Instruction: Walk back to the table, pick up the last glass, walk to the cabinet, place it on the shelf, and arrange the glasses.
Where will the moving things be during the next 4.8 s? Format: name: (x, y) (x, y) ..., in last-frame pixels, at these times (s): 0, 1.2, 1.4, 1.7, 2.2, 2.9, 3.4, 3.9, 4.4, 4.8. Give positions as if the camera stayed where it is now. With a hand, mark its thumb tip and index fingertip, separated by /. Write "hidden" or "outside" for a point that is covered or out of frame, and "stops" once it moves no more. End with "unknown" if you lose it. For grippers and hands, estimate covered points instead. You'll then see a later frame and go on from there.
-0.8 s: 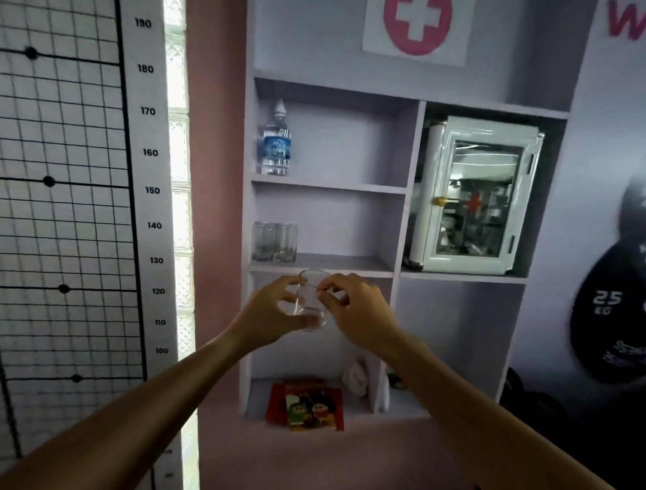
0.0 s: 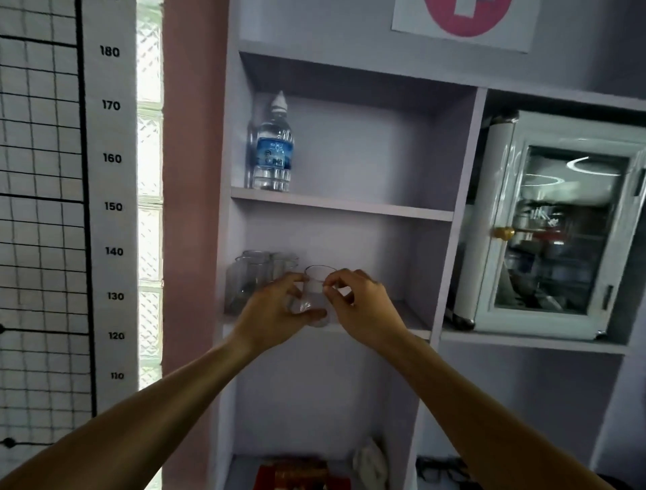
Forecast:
clear drinking glass: (318, 295) (316, 284) (316, 282) (313, 278) stops
clear drinking glass: (285, 276) (285, 276) (285, 276) (285, 276) (285, 276) (287, 281) (327, 285) (347, 287) (341, 281) (340, 280)
left hand: (326, 312)/(310, 278) (313, 302)/(310, 289) (315, 303)/(311, 291) (315, 302)/(310, 293) (305, 304)/(302, 302) (277, 300)/(272, 290) (335, 303)/(321, 292) (345, 298)/(339, 293) (342, 296)/(336, 282) (340, 298)/(336, 281)
right hand: (328, 287)/(324, 285) (325, 300)/(319, 288) (323, 299)/(315, 288) (321, 288)/(312, 290) (313, 284)/(309, 279) (290, 277)/(289, 274) (340, 284)/(340, 279) (354, 293)/(359, 277) (351, 288)/(346, 273) (347, 287)/(342, 273)

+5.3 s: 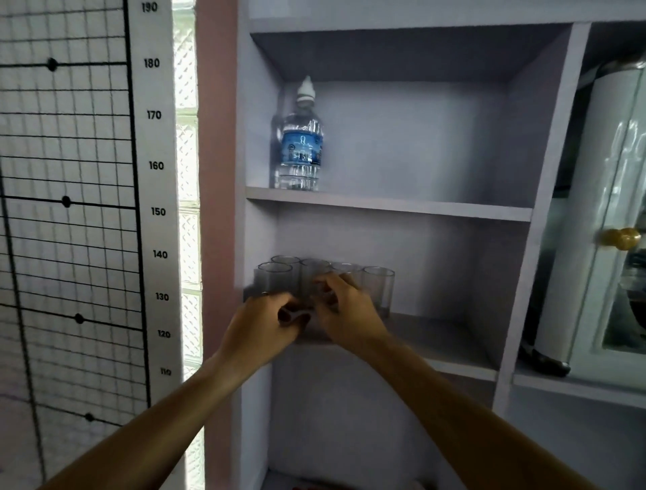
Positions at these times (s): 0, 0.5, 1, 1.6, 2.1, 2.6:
clear drinking glass: (274, 288) (276, 293) (370, 298) (419, 309) (410, 299) (410, 297)
left hand: (309, 317)/(302, 309) (285, 313)/(276, 298) (382, 322)/(357, 301) (414, 322)/(402, 304) (407, 322)/(402, 300) (391, 321)/(390, 302)
right hand: (314, 299)/(312, 280) (287, 286)/(286, 281) (381, 297)/(384, 290) (423, 306)/(431, 284) (417, 305)/(420, 278) (409, 307)/(415, 276)

